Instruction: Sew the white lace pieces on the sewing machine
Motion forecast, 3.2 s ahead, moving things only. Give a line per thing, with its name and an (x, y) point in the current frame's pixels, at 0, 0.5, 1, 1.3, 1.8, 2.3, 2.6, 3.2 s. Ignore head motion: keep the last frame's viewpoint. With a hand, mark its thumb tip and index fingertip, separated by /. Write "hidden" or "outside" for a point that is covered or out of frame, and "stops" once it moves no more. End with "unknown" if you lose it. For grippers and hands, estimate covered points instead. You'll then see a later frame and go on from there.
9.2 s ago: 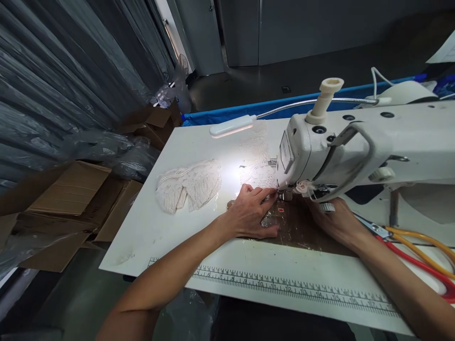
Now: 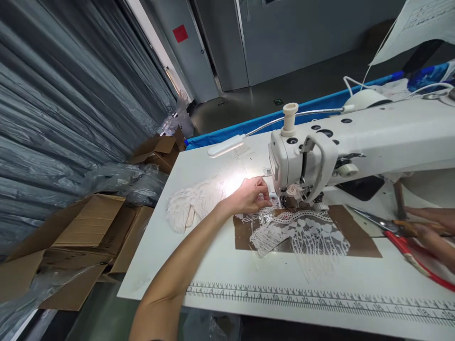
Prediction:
scissors with red and yellow handles: (405, 237) (369, 234) (337, 232) (319, 230) (313, 228) (313, 229) (350, 241) (371, 227)
left hand: (273, 207)/(266, 204) (273, 207)/(278, 188) (281, 210)/(281, 196) (279, 209)/(279, 193) (278, 208)/(279, 191) (278, 208)/(278, 192) (271, 205)/(276, 187) (262, 193)/(268, 194)

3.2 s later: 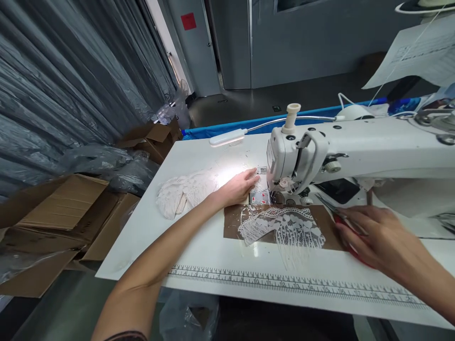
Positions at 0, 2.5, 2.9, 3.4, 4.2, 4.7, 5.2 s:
scissors with red and yellow handles: (345, 225) (359, 225) stops
white lace piece: (284, 229) (284, 234) (283, 230) (284, 229) (285, 228) (264, 232) (259, 225)
left hand: (254, 188)/(259, 189) (270, 204)/(272, 206) (267, 199)/(270, 202) (269, 219)/(268, 220) (268, 229)/(266, 225) (262, 229)/(260, 209) (255, 220)/(249, 201)
right hand: (340, 226)/(336, 214) (279, 205)/(283, 201) (280, 203)/(283, 200) (304, 225)/(302, 225) (301, 220)/(304, 207) (283, 222)/(275, 215) (280, 223)/(268, 207)

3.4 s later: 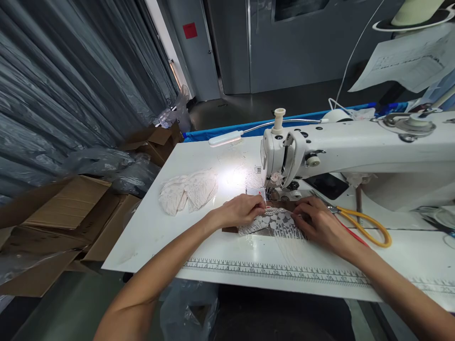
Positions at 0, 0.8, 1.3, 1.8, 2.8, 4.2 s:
white lace piece: (279, 225) (279, 224) (259, 227) (255, 221) (251, 220) (250, 219)
left hand: (264, 213)/(262, 215) (262, 222)/(261, 220) (256, 222)/(255, 205) (251, 215)/(245, 198) (250, 213)/(242, 196) (243, 205)/(239, 195)
right hand: (295, 219)/(295, 220) (293, 214)/(296, 203) (276, 216)/(269, 210) (273, 217)/(263, 203) (279, 229)/(261, 222) (278, 231)/(261, 223)

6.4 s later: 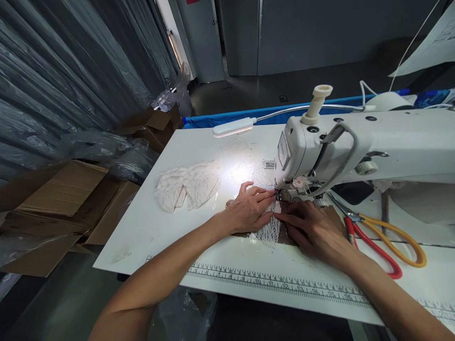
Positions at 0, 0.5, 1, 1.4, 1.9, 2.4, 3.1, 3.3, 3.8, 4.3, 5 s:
white lace piece: (268, 223) (270, 224) (270, 217) (272, 210) (267, 200) (269, 195) (268, 194) (268, 193) (268, 193) (267, 193) (265, 182)
left hand: (273, 215)/(277, 203) (274, 215)/(276, 212) (275, 211)/(276, 203) (277, 208)/(275, 198) (263, 201)/(267, 194) (274, 219)/(270, 220) (273, 217)/(275, 216) (274, 219)/(275, 219) (274, 220)/(273, 222) (274, 222)/(269, 224) (270, 234)/(272, 224)
right hand: (289, 229)/(274, 217) (290, 227)/(275, 216) (290, 220)/(276, 208) (288, 217)/(278, 207) (313, 232)/(296, 217) (290, 240)/(282, 218) (291, 229)/(274, 222) (293, 233)/(276, 229) (292, 217)/(279, 204) (292, 219)/(278, 207) (290, 219)/(276, 208)

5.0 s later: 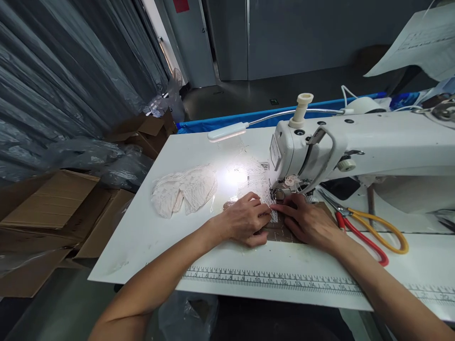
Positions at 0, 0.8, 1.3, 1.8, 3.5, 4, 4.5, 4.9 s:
white lace piece: (260, 184) (257, 181) (256, 177) (254, 175) (256, 179) stops
white lace piece: hidden hidden hidden hidden (174, 199) (170, 199) (242, 224) (282, 285)
left hand: (267, 233)/(269, 223) (270, 229)/(272, 208) (273, 227)/(272, 203) (275, 227)/(273, 198) (171, 189)/(169, 185) (166, 190)/(171, 187) (282, 274)/(279, 246) (266, 257)/(285, 245)

